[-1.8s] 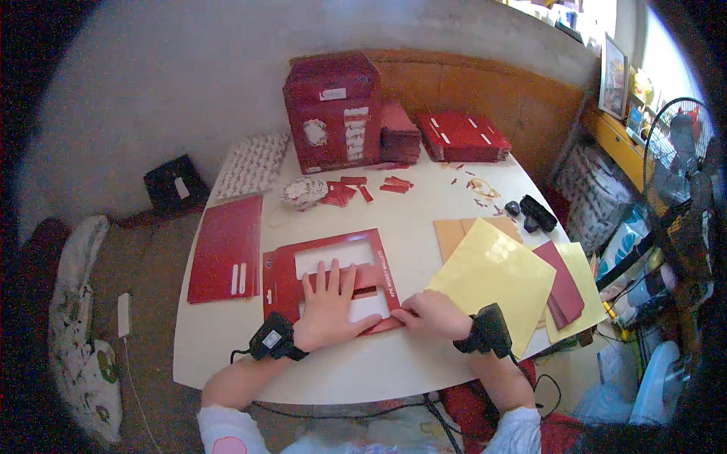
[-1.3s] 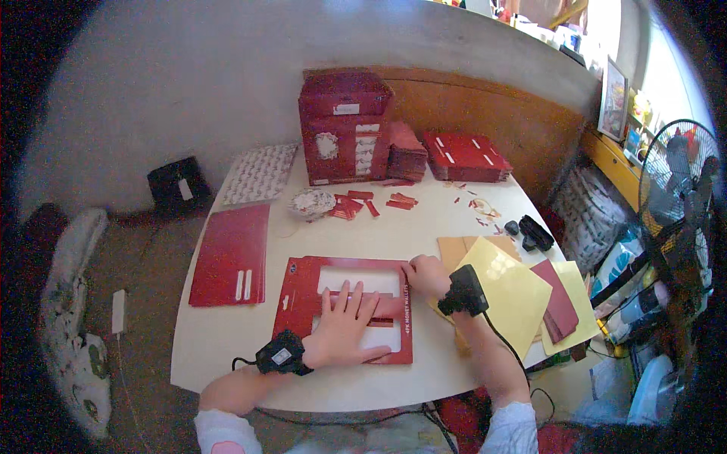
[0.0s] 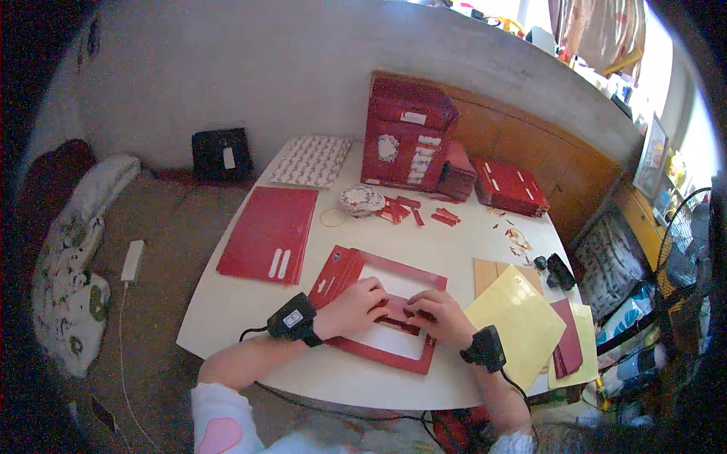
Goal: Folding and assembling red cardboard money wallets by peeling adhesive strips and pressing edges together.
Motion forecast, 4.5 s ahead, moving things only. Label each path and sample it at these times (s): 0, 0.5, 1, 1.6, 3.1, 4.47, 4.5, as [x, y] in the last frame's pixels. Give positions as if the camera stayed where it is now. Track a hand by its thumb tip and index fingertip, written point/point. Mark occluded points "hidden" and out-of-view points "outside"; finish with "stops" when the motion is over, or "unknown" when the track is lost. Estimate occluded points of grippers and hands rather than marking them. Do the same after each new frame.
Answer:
red cardboard wallet sleeve with window: [379, 309] [380, 310] [376, 309] [380, 309] [391, 289] stops
left hand: [384, 312]/[387, 297] [378, 314]/[380, 303] [366, 306]/[379, 295] [358, 308]/[360, 304] [382, 339]/[398, 320] unknown
right hand: [411, 321]/[410, 309] [410, 322]/[408, 310] [412, 324]/[409, 309] [413, 326]/[415, 313] [408, 349]/[404, 340] [401, 285]/[402, 276] [401, 285]/[402, 276]

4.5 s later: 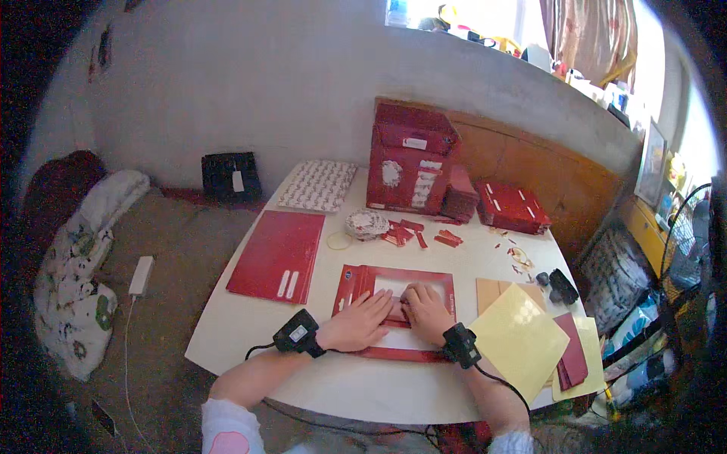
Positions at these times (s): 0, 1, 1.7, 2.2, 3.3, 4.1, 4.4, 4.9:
red cardboard wallet sleeve with window: [395, 312] [399, 311] [394, 315] [391, 323] [391, 321] [392, 325] stops
right hand: [405, 305]/[406, 297] [427, 285]/[422, 272] [422, 286]/[418, 274] [418, 281]/[423, 279] [442, 280]/[445, 278] [451, 304]/[446, 295] [449, 308]/[444, 301] [438, 316]/[441, 298]

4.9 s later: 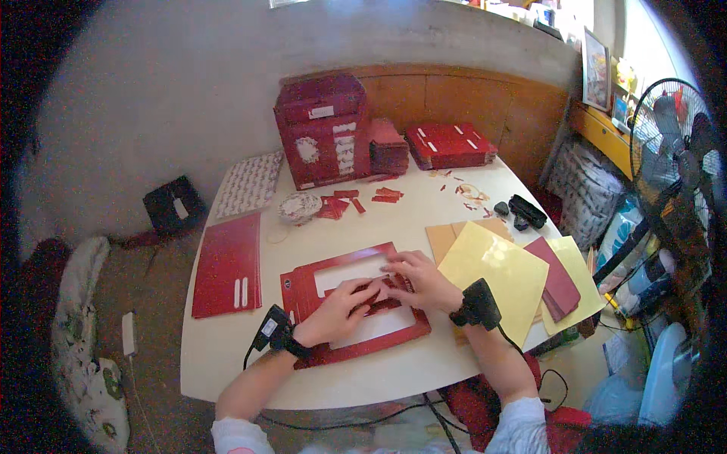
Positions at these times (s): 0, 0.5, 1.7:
left hand: [367, 310]/[377, 286] [350, 311]/[365, 282] [365, 312]/[364, 278]
right hand: [394, 279]/[391, 259] [383, 298]/[373, 277] [376, 299]/[364, 271]

